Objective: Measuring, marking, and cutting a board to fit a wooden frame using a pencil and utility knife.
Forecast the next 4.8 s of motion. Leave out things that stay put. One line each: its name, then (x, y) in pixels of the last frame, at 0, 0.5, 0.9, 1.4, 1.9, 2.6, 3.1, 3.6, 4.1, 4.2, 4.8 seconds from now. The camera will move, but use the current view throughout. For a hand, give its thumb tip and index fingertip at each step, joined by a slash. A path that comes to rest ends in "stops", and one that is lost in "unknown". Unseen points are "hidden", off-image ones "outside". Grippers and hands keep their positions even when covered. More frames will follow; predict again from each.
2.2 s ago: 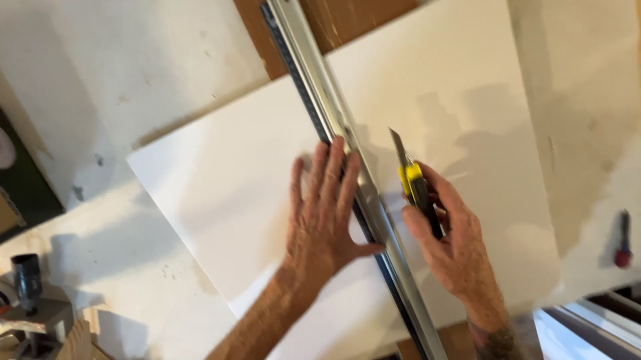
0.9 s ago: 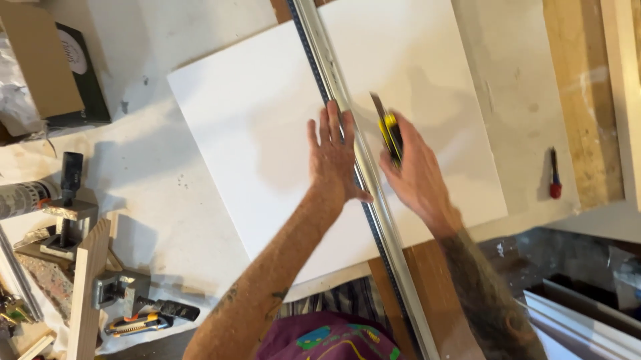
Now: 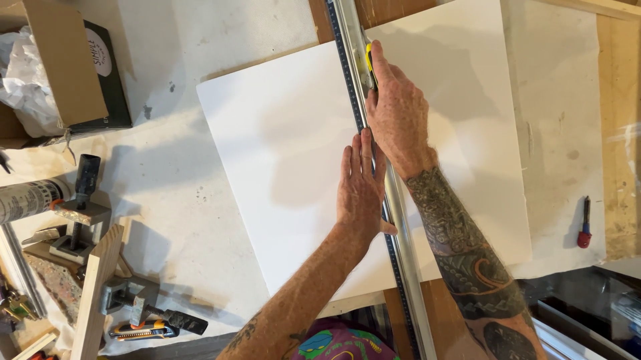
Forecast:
yellow and black utility knife: (372, 62) (375, 74) (381, 98) (392, 147) (409, 206) (425, 293) (458, 340) (451, 314) (424, 153) (407, 112) (373, 69)
right hand: (373, 90)/(376, 42) (381, 105)/(380, 56) (386, 127)/(386, 81) (397, 174)/(395, 130) (406, 227)/(415, 192) (427, 316)/(431, 283) outside/(464, 317) (454, 326)/(456, 293) (424, 173)/(433, 140) (407, 135)/(415, 99) (377, 91)/(378, 51)

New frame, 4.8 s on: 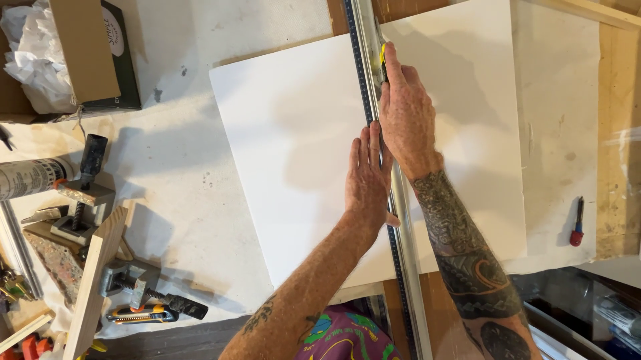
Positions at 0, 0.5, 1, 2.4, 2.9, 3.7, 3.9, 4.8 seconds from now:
yellow and black utility knife: (384, 62) (384, 69) (390, 96) (414, 241) (423, 295) hidden hidden (555, 194)
orange and black utility knife: (143, 314) (143, 314) (143, 314) (143, 314) (143, 314) (143, 314) (143, 314) outside
left hand: (397, 225)/(390, 138) (397, 225)/(390, 139) (398, 225)/(391, 136) (396, 229)/(388, 135) (393, 227)/(387, 136) (391, 212)/(387, 135) (399, 190)/(391, 133) (399, 213)/(389, 135)
right hand: (387, 85)/(390, 45) (389, 94)/(389, 55) (394, 121)/(396, 84) (417, 265)/(421, 237) (428, 324)/(431, 296) (518, 185)/(539, 165) unknown

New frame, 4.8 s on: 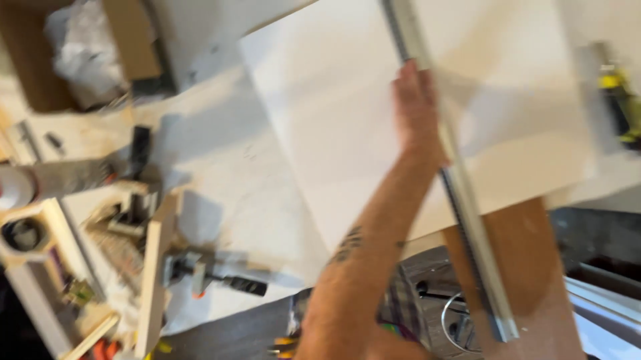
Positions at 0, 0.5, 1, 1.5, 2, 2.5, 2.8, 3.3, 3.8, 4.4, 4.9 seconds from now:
orange and black utility knife: (286, 348) (564, 203) (535, 177) (547, 157) (568, 152) (568, 150) (584, 164) (628, 241) (562, 155) outside outside
left hand: (447, 155)/(425, 73) (442, 167)/(422, 70) (447, 164)/(422, 71) (445, 164)/(421, 71) (440, 165)/(419, 71) (441, 165)/(420, 70) (443, 164)/(423, 70) (440, 123)/(416, 73) (444, 149)/(424, 72) stops
right hand: (381, 343)/(363, 318) (581, 237)/(568, 190) (555, 193)/(540, 167) (575, 166)/(555, 154) (585, 169)/(587, 151) (584, 169)/(588, 149) (602, 184)/(602, 165) outside/(637, 244) (554, 172)/(575, 137) (425, 13)/outside (418, 19)/outside

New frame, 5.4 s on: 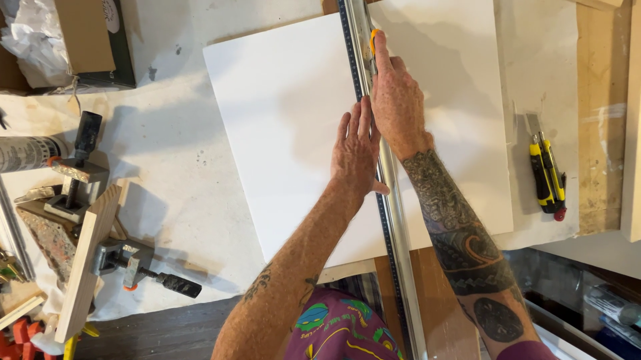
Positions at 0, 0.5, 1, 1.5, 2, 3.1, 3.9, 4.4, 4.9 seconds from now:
orange and black utility knife: (374, 47) (374, 55) (378, 71) (384, 111) (396, 156) (419, 285) (389, 64) (372, 53) (386, 98)
right hand: (377, 76)/(382, 33) (377, 83)/(381, 41) (381, 100)/(384, 59) (388, 136)/(393, 97) (393, 182)/(402, 148) (421, 311)/(424, 282) (388, 88)/(397, 49) (376, 74)/(374, 34) (390, 123)/(388, 84)

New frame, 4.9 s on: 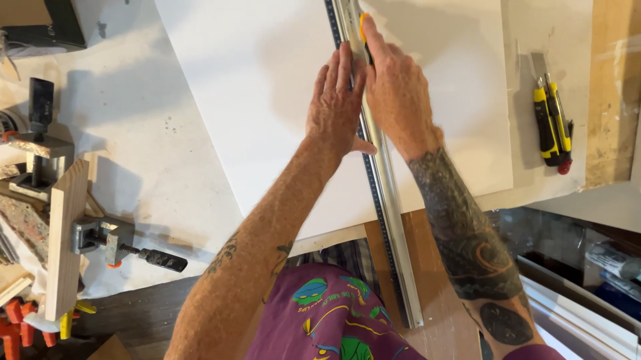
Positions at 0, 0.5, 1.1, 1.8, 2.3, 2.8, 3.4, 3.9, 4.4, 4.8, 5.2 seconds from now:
orange and black utility knife: (366, 34) (385, 103) (404, 188) (419, 263) (397, 32) outside (387, 100) (411, 217) (452, 281) (514, 86) (574, 75)
white rectangular board piece: (443, 68) (443, 68) (443, 68) (443, 68) (443, 68) (443, 68) (443, 68) (443, 68) (443, 68) (436, 78) (466, 74)
right hand: (372, 65)/(367, 15) (383, 128)/(387, 92) (407, 216)/(406, 183) (423, 290)/(419, 258) (395, 66)/(401, 7) outside (391, 125)/(388, 88) (414, 246)/(413, 210) (449, 299)/(457, 257) (499, 97)/(507, 91) (539, 95)/(549, 85)

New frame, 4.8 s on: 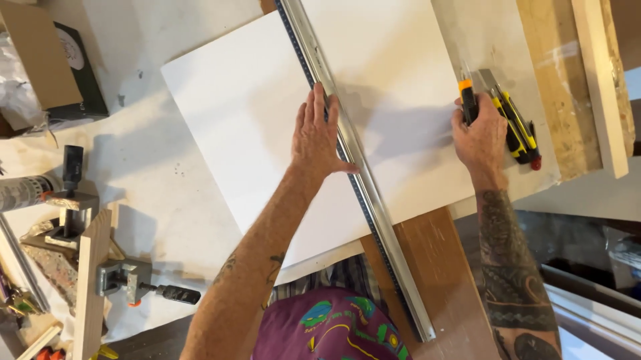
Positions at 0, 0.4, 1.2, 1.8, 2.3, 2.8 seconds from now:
orange and black utility knife: (468, 98) (507, 82) (585, 136) outside outside outside
white rectangular board piece: (396, 100) (411, 93) (482, 96) outside outside (607, 100)
left hand: (360, 174)/(335, 97) (358, 172)/(333, 95) (351, 130)/(331, 99) (349, 185)/(343, 167) (363, 237)/(362, 220) (351, 252)/(349, 237)
right hand: (458, 109)/(463, 103) (482, 102)/(490, 93) (549, 136)/(555, 132) outside outside outside

